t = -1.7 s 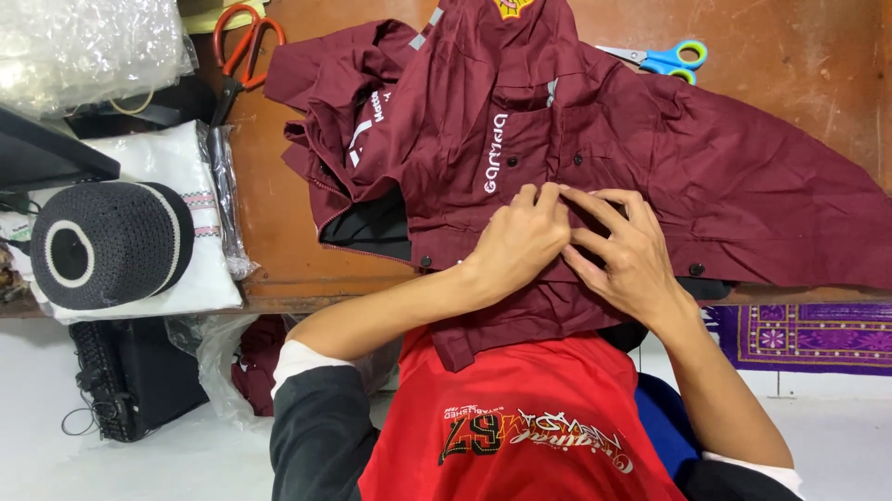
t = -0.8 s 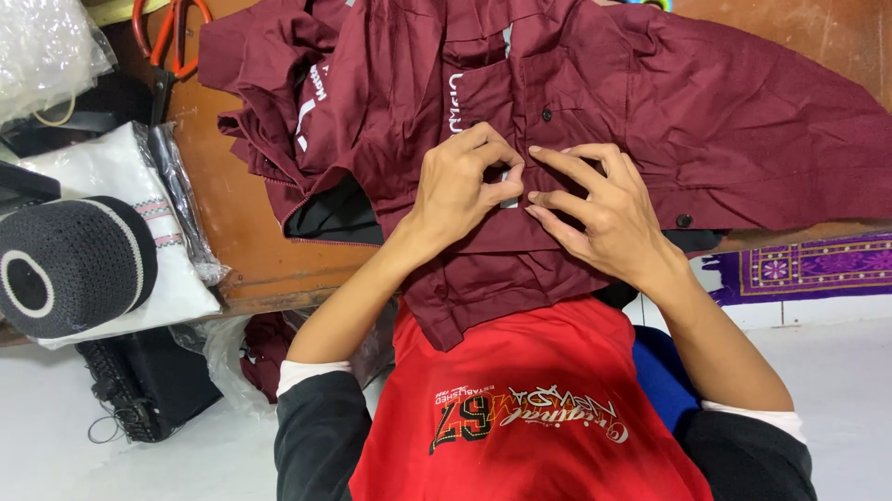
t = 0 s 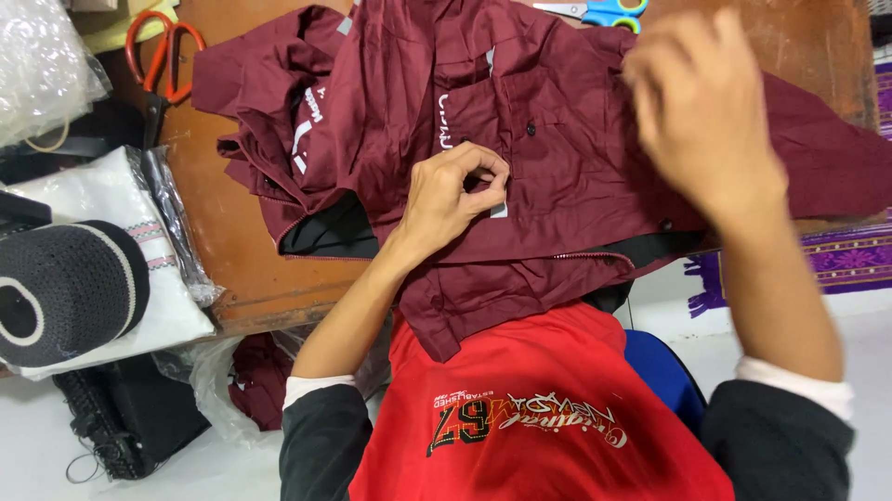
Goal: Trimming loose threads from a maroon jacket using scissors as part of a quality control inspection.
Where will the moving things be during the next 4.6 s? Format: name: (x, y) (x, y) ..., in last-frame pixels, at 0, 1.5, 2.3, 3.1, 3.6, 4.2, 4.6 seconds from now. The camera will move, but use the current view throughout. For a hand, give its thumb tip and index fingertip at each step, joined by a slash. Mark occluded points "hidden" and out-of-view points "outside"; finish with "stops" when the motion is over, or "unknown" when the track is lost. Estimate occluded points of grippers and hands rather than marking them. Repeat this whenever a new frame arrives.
maroon jacket: (505, 145) (489, 153) (497, 149) (496, 151) (497, 153) (472, 166) (472, 166)
small blue-handled scissors: (599, 13) (569, 205) (557, 208) (541, 201) (534, 202) (582, 81) (568, 80)
left hand: (499, 182)/(500, 179) (493, 186)/(490, 185) (493, 178)/(496, 177) (491, 185)/(494, 182) (491, 184)/(495, 182) (347, 146)/(353, 145) unknown
right hand: (643, 64)/(636, 69) (598, 225)/(620, 196) (578, 232)/(613, 208) (589, 199)/(589, 205) (592, 204)/(580, 217) (600, 97)/(622, 96) (576, 94)/(597, 103)

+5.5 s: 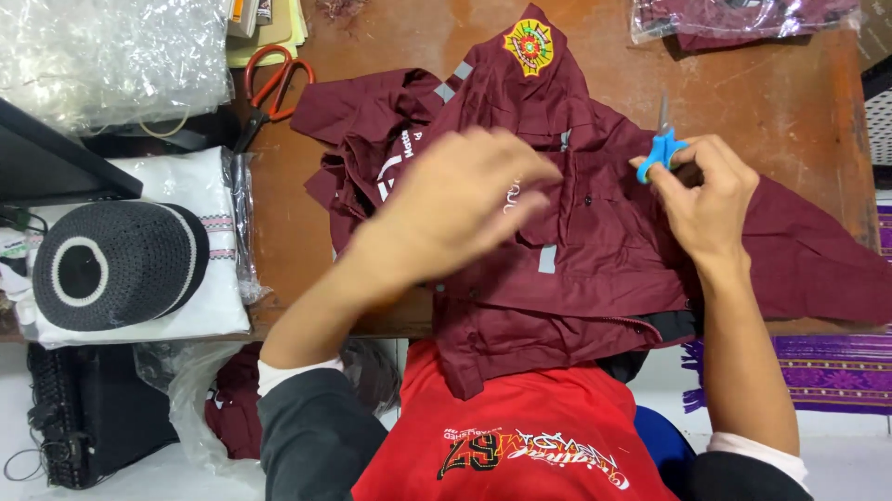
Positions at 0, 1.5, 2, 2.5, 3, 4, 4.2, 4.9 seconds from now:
maroon jacket: (560, 206) (560, 203) (558, 201) (560, 199) (574, 205) (574, 200) (577, 203) (579, 206)
small blue-handled scissors: (662, 145) (683, 112) stops
left hand: (540, 198)/(549, 170) (546, 205)/(545, 168) (543, 206)/(545, 168) (546, 201)/(550, 167) (573, 197)/(563, 166) (566, 187)/(562, 181) (568, 189)/(568, 180) (572, 188)/(577, 189)
right hand: (643, 158)/(675, 170) (562, 208)/(591, 199) (568, 193)/(589, 184) (599, 184)/(596, 190) (605, 174)/(601, 190) (612, 183)/(609, 187) (608, 185)/(605, 190) (594, 195)/(599, 194)

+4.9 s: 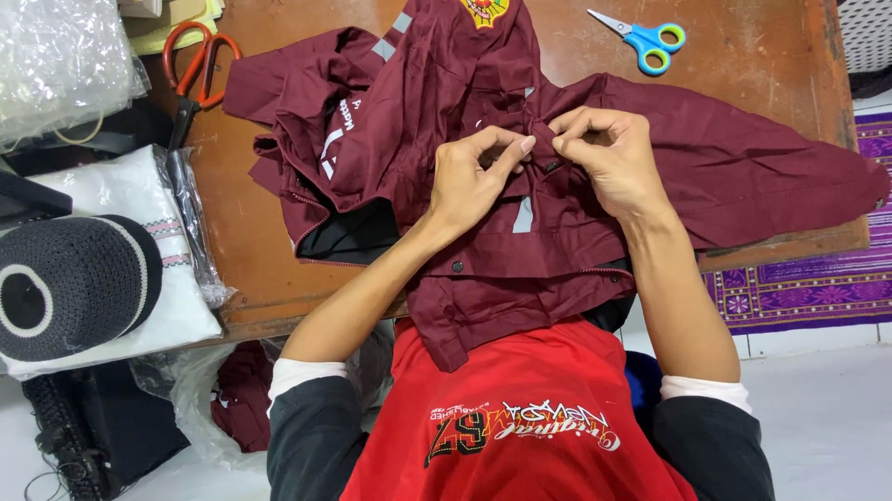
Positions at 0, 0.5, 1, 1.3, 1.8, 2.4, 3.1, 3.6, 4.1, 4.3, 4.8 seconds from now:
small blue-handled scissors: (643, 40) (643, 40) (643, 40) (643, 40) (643, 40) (643, 40) (643, 40) (644, 37) (643, 42) (653, 33) (572, 133)
right hand: (552, 146)/(557, 144) (554, 142)/(557, 142) (553, 146)/(557, 143) (554, 145)/(557, 145) (558, 141)/(552, 136) (544, 144)/(536, 128) (544, 138)/(532, 127) (662, 62)/(657, 52) (661, 57)/(671, 41) (666, 58)/(683, 46) (573, 161)/(586, 146)

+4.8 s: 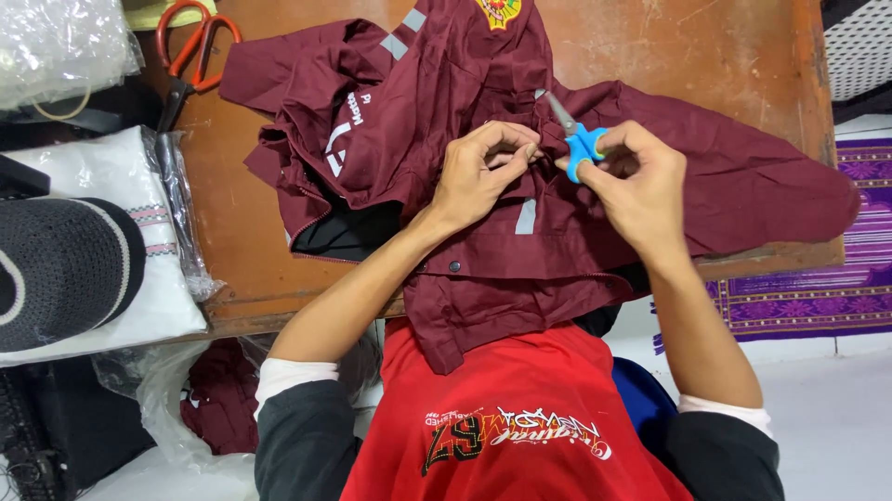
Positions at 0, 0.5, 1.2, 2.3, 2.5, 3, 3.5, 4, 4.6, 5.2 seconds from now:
small blue-handled scissors: (578, 141) (561, 126) (562, 127) (566, 123) (562, 125) (577, 148) (558, 200) (558, 207) (561, 205) (554, 197)
right hand: (579, 168)/(592, 154) (561, 153)/(573, 141) (562, 156)/(573, 142) (561, 151)/(573, 139) (560, 153)/(573, 140) (570, 182)/(581, 181) (552, 209)/(555, 237) (553, 222)/(553, 245) (558, 219)/(557, 248) (546, 215)/(554, 243)

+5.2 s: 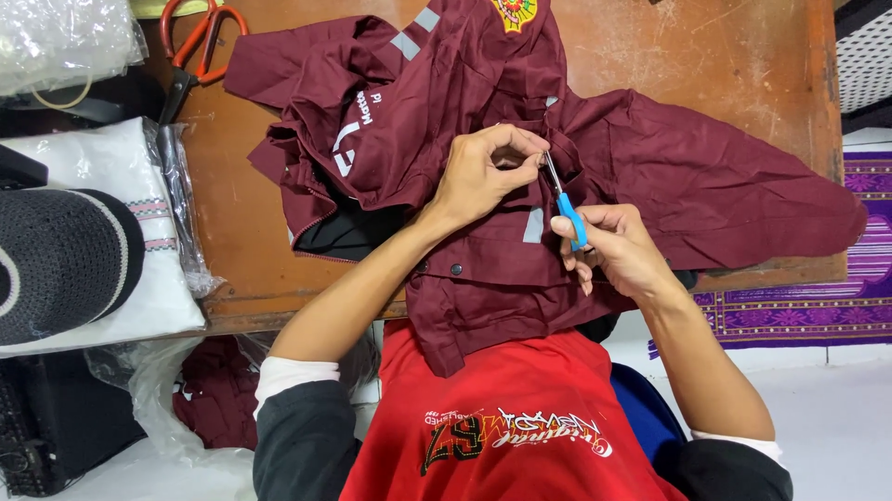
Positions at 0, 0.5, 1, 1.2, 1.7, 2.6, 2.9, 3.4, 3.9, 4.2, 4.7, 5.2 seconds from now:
small blue-handled scissors: (564, 205) (561, 207) (563, 204) (561, 207) (558, 207) (638, 167) (661, 122) (637, 122) (620, 125) (591, 126) stops
left hand: (540, 160)/(540, 154) (540, 161)/(540, 156) (539, 161)/(539, 154) (539, 161)/(539, 154) (536, 162)/(539, 156) (539, 149)/(542, 144) outside/(310, 4) outside (436, 33)/outside (543, 146)/(551, 119) (549, 144)/(567, 120) (551, 150)/(553, 125)
right hand: (554, 222)/(561, 249) (551, 226)/(564, 250) (553, 226)/(566, 248) (552, 227)/(566, 249) (547, 226)/(563, 248) (611, 194)/(623, 216) (630, 142)/(652, 177) (607, 140)/(627, 169) (595, 145)/(623, 170) (580, 152)/(604, 161) stops

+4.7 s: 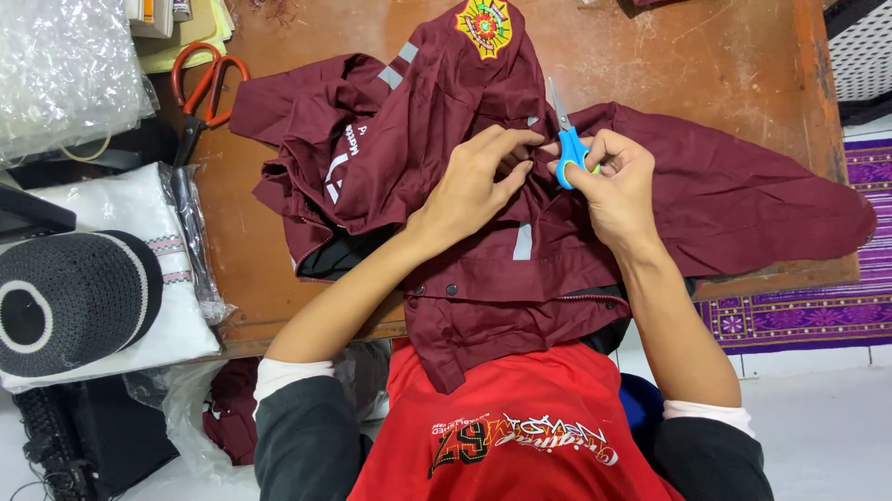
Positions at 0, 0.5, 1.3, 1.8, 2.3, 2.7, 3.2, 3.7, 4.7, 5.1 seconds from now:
small blue-handled scissors: (569, 142) (565, 142) (568, 139) (568, 139) (568, 139) (571, 139) (573, 137) (569, 140) (595, 169) (562, 209)
left hand: (526, 162)/(541, 137) (528, 167)/(528, 144) (530, 153)/(532, 148) (528, 159)/(529, 149) (531, 152)/(534, 148) (529, 159)/(531, 148) (526, 159)/(528, 150) (530, 157)/(531, 145) (519, 153)/(526, 148) (519, 156)/(526, 150)
right hand: (552, 171)/(574, 174) (552, 169)/(576, 174) (549, 166)/(581, 173) (550, 164)/(580, 173) (551, 165)/(582, 173) (552, 162)/(585, 173) (554, 161)/(587, 171) (549, 165)/(583, 174) (570, 191)/(587, 210) (555, 216)/(563, 246)

